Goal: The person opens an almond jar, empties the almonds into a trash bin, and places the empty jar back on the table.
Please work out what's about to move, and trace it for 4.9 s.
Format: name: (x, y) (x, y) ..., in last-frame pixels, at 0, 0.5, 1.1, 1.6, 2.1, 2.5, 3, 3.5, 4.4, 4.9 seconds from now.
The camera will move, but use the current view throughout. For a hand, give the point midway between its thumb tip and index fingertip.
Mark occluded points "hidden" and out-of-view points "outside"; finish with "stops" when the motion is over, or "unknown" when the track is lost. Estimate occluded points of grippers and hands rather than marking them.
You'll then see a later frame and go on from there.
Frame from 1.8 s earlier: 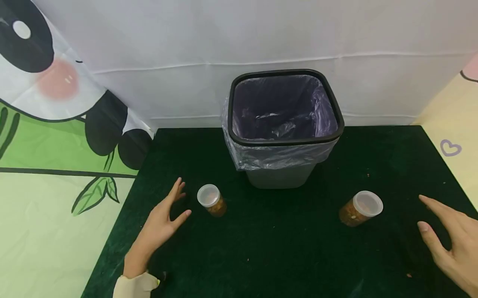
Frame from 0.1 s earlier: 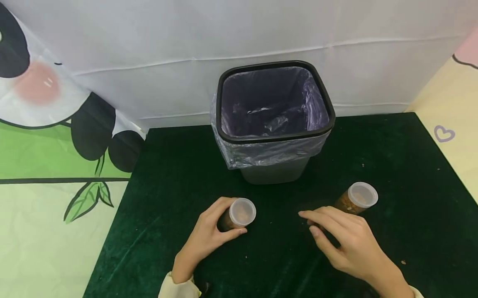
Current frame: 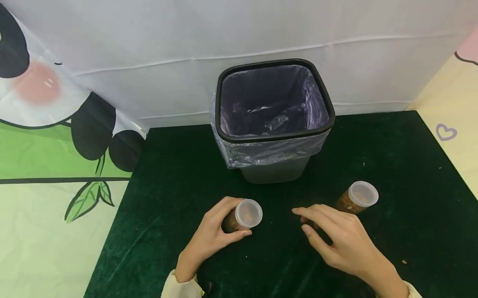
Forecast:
small clear plastic almond jar: (240, 218) (260, 227) (263, 224) (267, 225) (271, 237) (273, 242) (270, 240) (267, 223) (269, 215) (270, 216)
round translucent plastic jar lid: (249, 213) (276, 225) (278, 220) (283, 219) (289, 234) (293, 239) (289, 238) (284, 221) (286, 213) (287, 213)
left hand: (242, 218) (262, 226) (264, 221) (267, 219) (273, 233) (276, 239) (274, 239) (269, 222) (270, 214) (272, 214)
right hand: (290, 219) (268, 217) (266, 215) (269, 213) (275, 230) (277, 236) (271, 233) (272, 221) (277, 216) (277, 211)

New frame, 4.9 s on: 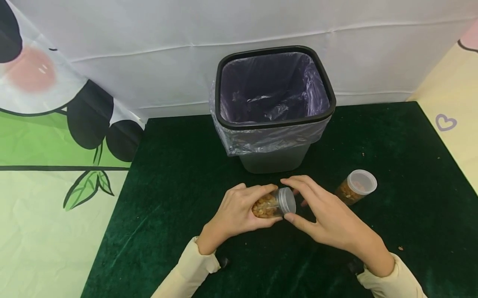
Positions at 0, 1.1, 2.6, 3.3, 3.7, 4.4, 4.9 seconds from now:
round translucent plastic jar lid: (287, 201) (288, 204) (286, 204) (291, 206) (294, 203) (300, 199) (292, 208)
right hand: (277, 200) (277, 202) (275, 203) (281, 206) (282, 202) (287, 197) (280, 209)

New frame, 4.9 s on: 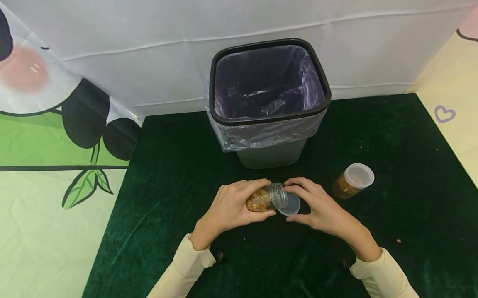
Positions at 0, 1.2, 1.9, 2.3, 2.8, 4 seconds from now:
small clear plastic almond jar: (265, 198) (257, 185) (241, 165) (235, 153) (219, 118) (227, 82)
round translucent plastic jar lid: (289, 204) (288, 218) stops
left hand: (265, 198) (255, 184) (240, 165) (234, 154) (219, 120) (227, 85)
right hand: (277, 204) (279, 211) (293, 182) (310, 147) (319, 102) (312, 69)

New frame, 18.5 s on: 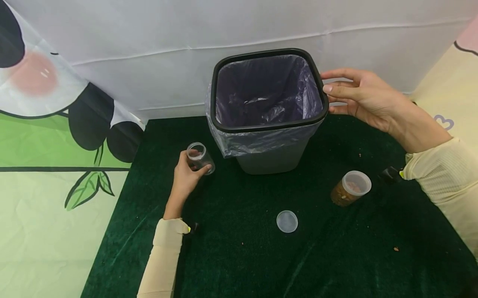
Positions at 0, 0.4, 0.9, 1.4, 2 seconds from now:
left hand: (196, 156) (197, 158) (192, 163) (186, 172) (221, 181)
right hand: (317, 84) (317, 84) (325, 93) (337, 120) (347, 161)

